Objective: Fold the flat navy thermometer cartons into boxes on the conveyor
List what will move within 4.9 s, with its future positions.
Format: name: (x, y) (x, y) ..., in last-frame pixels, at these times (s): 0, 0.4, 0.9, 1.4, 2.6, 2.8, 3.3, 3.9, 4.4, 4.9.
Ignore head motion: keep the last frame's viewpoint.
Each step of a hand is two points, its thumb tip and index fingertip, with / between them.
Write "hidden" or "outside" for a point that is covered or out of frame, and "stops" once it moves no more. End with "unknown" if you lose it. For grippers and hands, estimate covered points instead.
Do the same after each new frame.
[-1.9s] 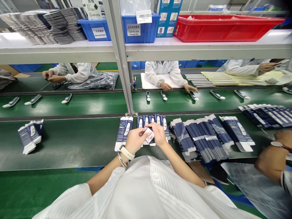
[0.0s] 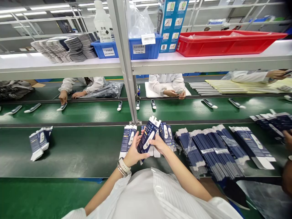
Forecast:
navy thermometer carton: (149, 136) (154, 139) (158, 136) (156, 144) (162, 166) hidden hidden hidden (153, 151) (156, 136)
left hand: (149, 155)/(138, 132) (152, 146)/(148, 151) (150, 146)/(150, 137) (151, 148)/(147, 132) (155, 153)/(158, 147) (153, 149)/(153, 139) (154, 147)/(155, 141) (155, 148)/(155, 139) (150, 137)/(148, 133) (156, 133)/(155, 134)
right hand: (148, 142)/(144, 129) (151, 133)/(152, 132) (163, 137)/(160, 125) (154, 139)/(158, 131) (169, 142)/(158, 132) (168, 145)/(156, 132) (167, 143)/(151, 139) (167, 138)/(152, 136) (164, 132)/(164, 130) unknown

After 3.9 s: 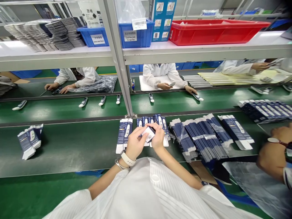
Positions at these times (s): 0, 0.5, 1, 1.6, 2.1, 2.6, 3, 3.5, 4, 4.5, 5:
navy thermometer carton: (149, 134) (146, 133) (150, 123) (159, 121) stops
navy thermometer carton: (124, 133) (124, 133) (124, 133) (124, 132) (140, 126) (143, 131) (146, 127) (149, 129) (146, 132) (148, 135) (147, 138)
left hand: (149, 135)/(149, 127) (145, 128)/(143, 125) (151, 125)/(150, 126) (129, 136)/(118, 129) (144, 140)/(135, 123) (139, 132)/(142, 133) (144, 137)/(140, 124) (143, 133)/(143, 123) (145, 130)/(147, 124) (148, 140)/(150, 134) (147, 138)/(146, 131)
right hand: (160, 126)/(146, 125) (158, 122)/(159, 121) unknown

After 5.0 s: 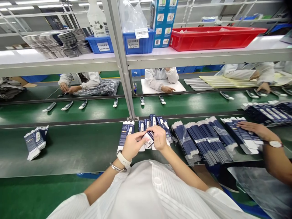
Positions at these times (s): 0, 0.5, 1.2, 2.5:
navy thermometer carton: (149, 139) (149, 138) (150, 137) (154, 126)
left hand: (149, 139)/(148, 133) (149, 137)/(149, 131) (150, 137)/(150, 130) (153, 127)/(152, 124)
right hand: (154, 134)/(145, 132) (156, 130)/(147, 131) (159, 127)/(149, 130) (168, 127)/(170, 124)

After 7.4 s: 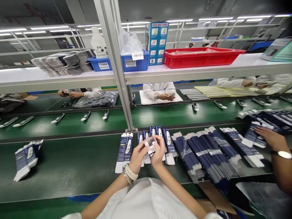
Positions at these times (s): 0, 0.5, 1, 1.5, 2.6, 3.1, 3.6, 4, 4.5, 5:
navy thermometer carton: (151, 145) (140, 151) (155, 148) (156, 138) (137, 142) (136, 143) (143, 138) stops
navy thermometer carton: (125, 150) (125, 150) (125, 150) (125, 150) (125, 150) (125, 150) (125, 150) (122, 146) (126, 140) (141, 146)
left hand: (149, 145)/(150, 138) (147, 142)/(151, 140) (151, 146)/(153, 138) (151, 146)/(154, 136) (150, 141)/(149, 134) (146, 147)/(135, 135) (144, 130)/(144, 131) (133, 147)/(121, 142) (135, 148)/(123, 138) (149, 157)/(146, 143)
right hand: (156, 143)/(153, 138) (153, 144)/(156, 139) (162, 142)/(160, 136) (163, 136)/(159, 132) (158, 134)/(154, 129) (156, 127)/(151, 126) (165, 138)/(168, 136) (168, 138)/(171, 136) (155, 140)/(157, 135) (145, 144)/(147, 140)

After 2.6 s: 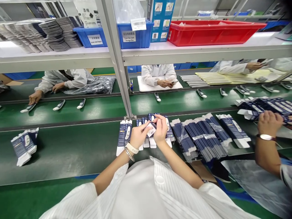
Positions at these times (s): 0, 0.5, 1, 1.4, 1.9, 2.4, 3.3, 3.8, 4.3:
navy thermometer carton: (151, 128) (148, 130) (145, 125) stops
navy thermometer carton: (125, 135) (125, 135) (125, 135) (122, 133) (127, 127) (145, 132) (154, 132) (154, 138) (153, 140)
left hand: (150, 127)/(149, 121) (146, 133)/(135, 122) (143, 117)/(143, 118) (132, 133)/(120, 129) (135, 134)/(122, 126) (150, 143)/(146, 130) (152, 140)/(147, 125) (152, 135)/(153, 128) (151, 135)/(152, 128)
right hand: (160, 120)/(155, 116) (156, 114)/(151, 113) (163, 124)/(166, 123) (167, 125)/(170, 122) (154, 127)/(157, 122) (145, 131)/(147, 127) (157, 128)/(158, 122) (158, 132)/(156, 128) (156, 134)/(156, 128)

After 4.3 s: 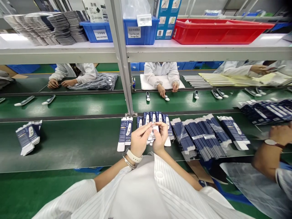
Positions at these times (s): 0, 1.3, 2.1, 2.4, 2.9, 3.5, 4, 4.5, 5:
navy thermometer carton: (153, 131) (154, 131) (140, 125) (143, 122) (141, 123) stops
navy thermometer carton: (125, 132) (125, 132) (125, 132) (125, 132) (125, 132) (124, 127) (142, 129) (150, 122) (153, 126)
left hand: (151, 130)/(152, 124) (155, 132)/(155, 126) (141, 125)/(137, 121) (142, 121)/(143, 124) (142, 124)/(138, 123) (130, 130)/(118, 123) (143, 136)/(142, 126) (147, 133)/(142, 121) (151, 138)/(144, 122)
right hand: (156, 129)/(157, 124) (164, 124)/(153, 126) (155, 120)/(156, 116) (162, 124)/(163, 121) (157, 126)/(156, 125) (154, 127)/(154, 126) (141, 127)/(141, 123) (149, 122)/(149, 116) (156, 123)/(154, 120)

